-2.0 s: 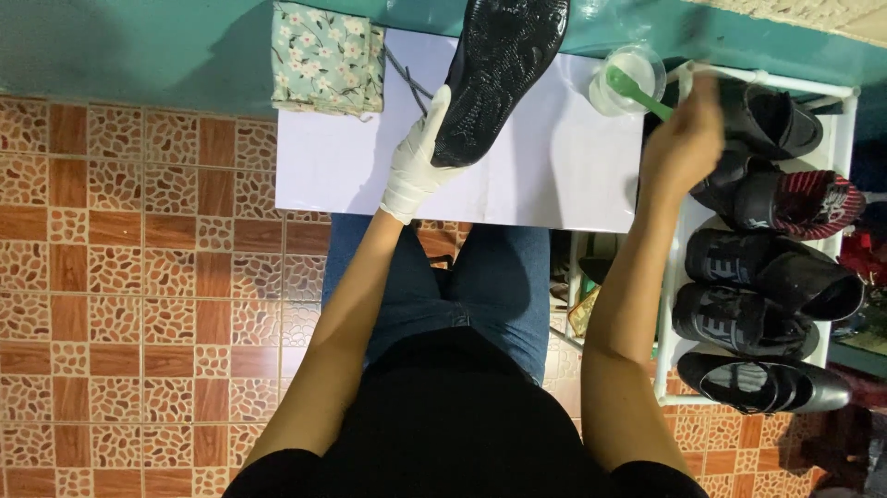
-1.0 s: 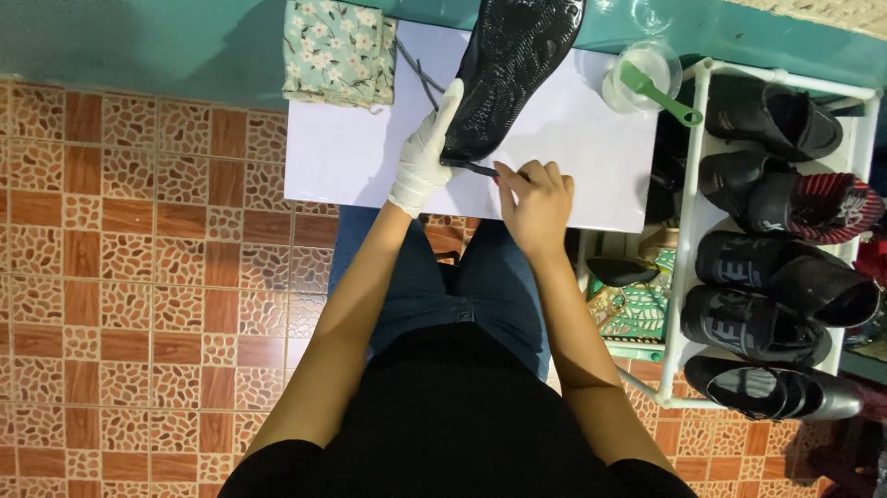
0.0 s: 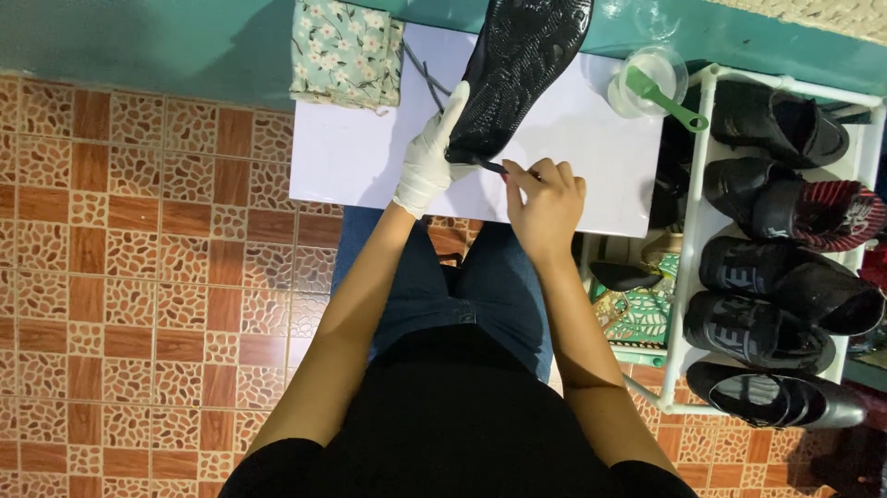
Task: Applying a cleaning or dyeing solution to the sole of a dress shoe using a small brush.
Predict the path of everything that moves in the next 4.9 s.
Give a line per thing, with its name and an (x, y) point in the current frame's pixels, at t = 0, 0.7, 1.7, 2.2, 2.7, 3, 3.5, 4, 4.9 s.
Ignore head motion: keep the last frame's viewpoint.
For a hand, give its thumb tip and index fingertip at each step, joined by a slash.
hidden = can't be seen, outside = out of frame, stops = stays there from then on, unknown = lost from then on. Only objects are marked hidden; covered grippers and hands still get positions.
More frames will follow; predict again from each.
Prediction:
black toothbrush: (499, 169) (525, 165) (668, 100) (703, 77) (594, 123) (531, 140) (536, 140) (524, 137) (514, 160)
right hand: (511, 173)/(506, 164) (546, 170)/(535, 165) (674, 136)/(675, 109) (708, 128)/(713, 88) (615, 138)/(612, 144) (540, 149)/(546, 153) (538, 146)/(544, 152) (532, 145)/(539, 153) (520, 166)/(531, 169)

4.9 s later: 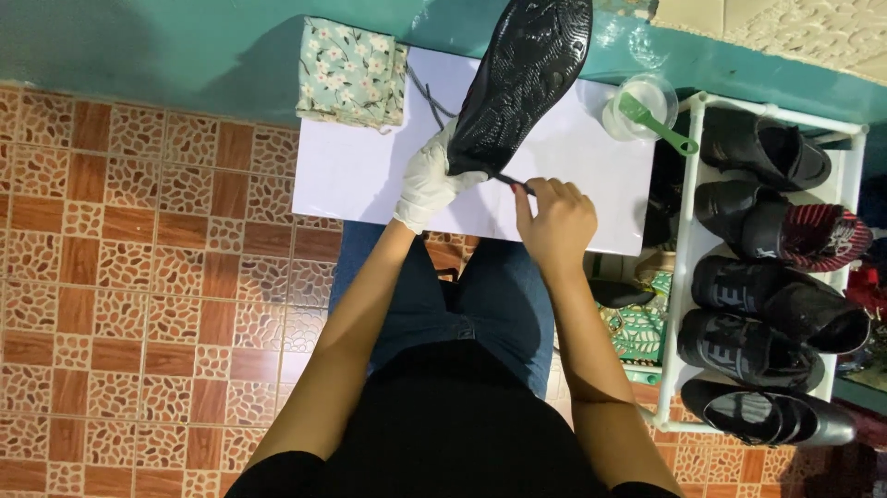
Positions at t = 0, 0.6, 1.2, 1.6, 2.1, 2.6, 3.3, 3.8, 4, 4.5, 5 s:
black toothbrush: (513, 183) (504, 180) (538, 149) (555, 134) (555, 139) (563, 137) (518, 179) (524, 176) (538, 155) (539, 164) (535, 174)
left hand: (498, 175)/(470, 123) (504, 175)/(461, 144) (487, 180)/(460, 109) (491, 179)/(461, 110) (491, 176)/(464, 106) (492, 181)/(466, 107) (508, 169)/(465, 93) (456, 101)/(465, 100) (496, 114)/(467, 97) (504, 160)/(455, 93) (494, 157)/(456, 106)
right hand: (519, 188)/(530, 192) (508, 185)/(516, 187) (541, 157)/(547, 165) (563, 145)/(574, 157) (562, 151)/(572, 156) (573, 147)/(582, 152) (526, 187)/(535, 190) (532, 184)/(544, 188) (550, 167)/(561, 175) (550, 174)/(560, 180) (548, 183)/(557, 187)

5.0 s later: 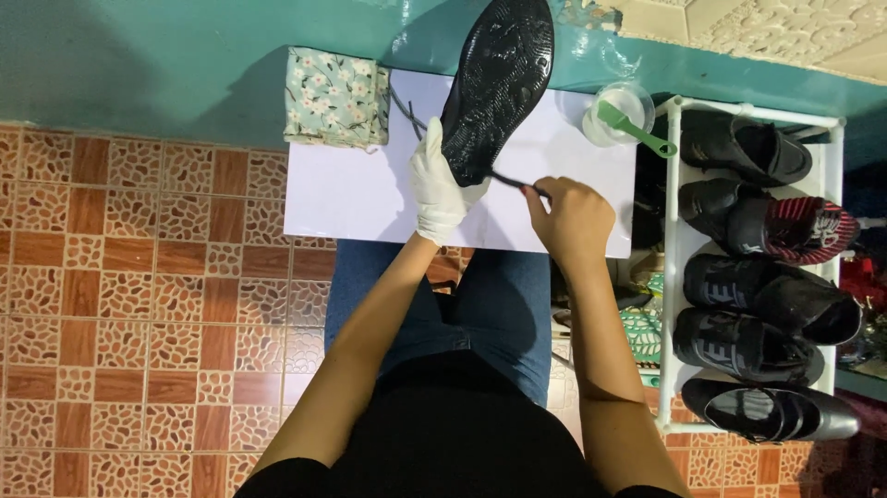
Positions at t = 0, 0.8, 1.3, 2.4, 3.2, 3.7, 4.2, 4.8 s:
black toothbrush: (516, 184) (625, 133) (727, 88) (533, 166) (553, 133) (529, 160) (505, 192) (547, 155)
left hand: (479, 169)/(438, 122) (485, 161)/(436, 117) (489, 154)/(449, 119) (488, 169)/(438, 117) (485, 174)/(436, 117) (485, 169)/(437, 117) (501, 168)/(445, 111) (504, 166)/(450, 106)
right hand: (528, 191)/(538, 195) (639, 154)/(631, 130) (729, 141)/(743, 103) (550, 175)/(561, 180) (567, 146)/(580, 151) (539, 168)/(549, 171) (523, 199)/(528, 200) (562, 166)/(560, 166)

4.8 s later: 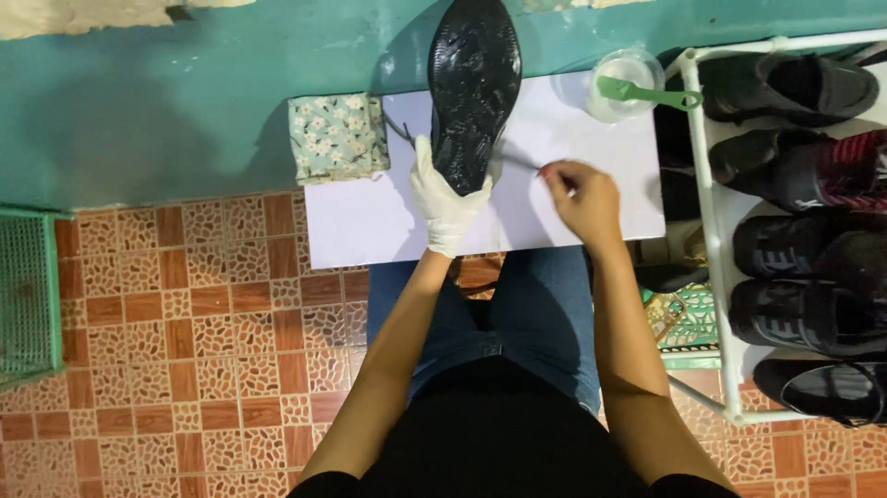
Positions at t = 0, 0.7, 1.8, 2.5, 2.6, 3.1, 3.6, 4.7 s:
black toothbrush: (527, 163) (542, 146) (501, 151) (481, 138) (473, 121) (479, 151) (449, 167) (452, 130)
left hand: (488, 179)/(424, 132) (481, 191)/(416, 138) (479, 186)/(423, 141) (473, 187)/(414, 137) (473, 188)/(417, 140) (477, 192)/(423, 143) (472, 188)/(413, 136) (480, 183)/(414, 142)
right hand: (544, 172)/(542, 172) (558, 155)/(559, 152) (532, 174)/(513, 153) (502, 192)/(487, 151) (499, 173)/(481, 131) (504, 201)/(486, 162) (481, 209)/(454, 176) (486, 170)/(460, 138)

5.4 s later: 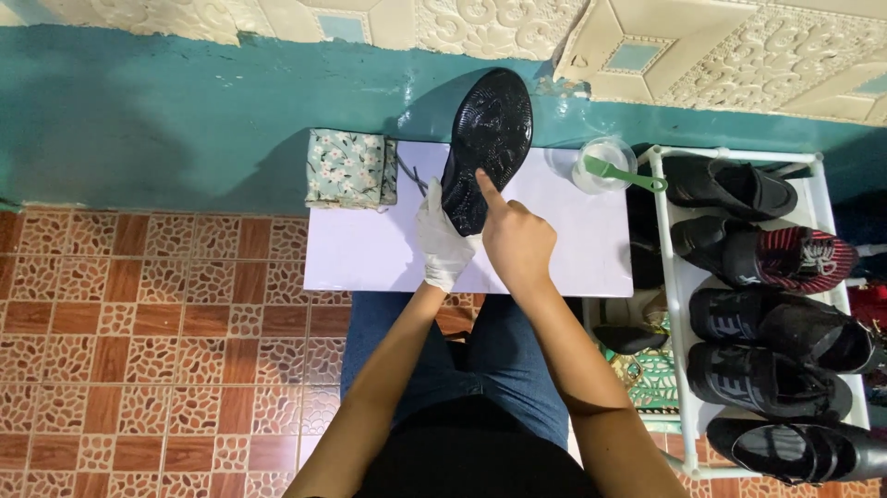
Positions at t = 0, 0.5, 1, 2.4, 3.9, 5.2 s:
black toothbrush: (475, 165) (482, 168) (491, 161) (507, 147) (523, 129) (545, 116)
right hand: (500, 207)/(481, 176) (507, 207)/(490, 179) (514, 201)/(497, 173) (526, 189)/(512, 155) (539, 171)/(527, 138) (562, 152)/(552, 118)

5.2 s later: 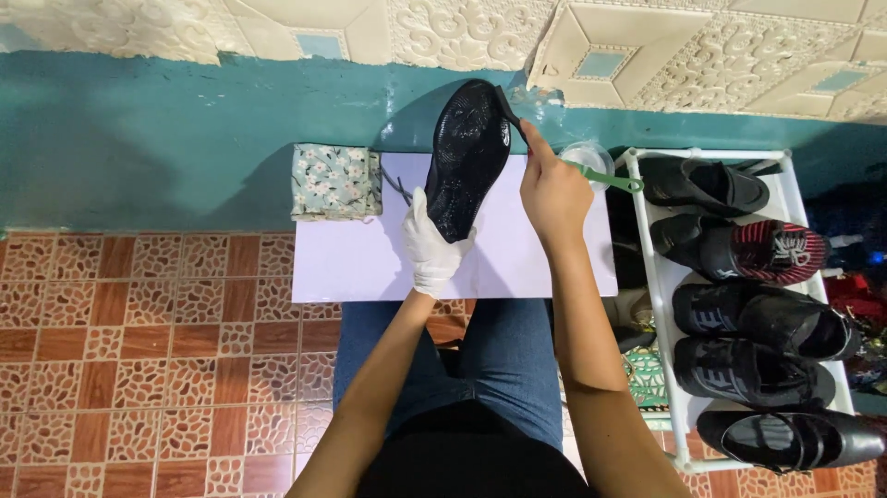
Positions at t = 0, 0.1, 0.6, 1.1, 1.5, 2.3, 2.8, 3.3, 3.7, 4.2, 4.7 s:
black toothbrush: (518, 123) (521, 133) (518, 121) (529, 173) (520, 166) (515, 164) (509, 174) (505, 175) (503, 173) (496, 197) (500, 203)
right hand: (536, 157)/(525, 124) (541, 167)/(528, 137) (541, 156)/(527, 122) (549, 210)/(537, 177) (540, 203)/(529, 174) (538, 200)/(525, 171) (531, 211)/(518, 184) (528, 211)/(513, 182) (526, 212)/(512, 179) (517, 242)/(504, 206) (518, 247)/(508, 211)

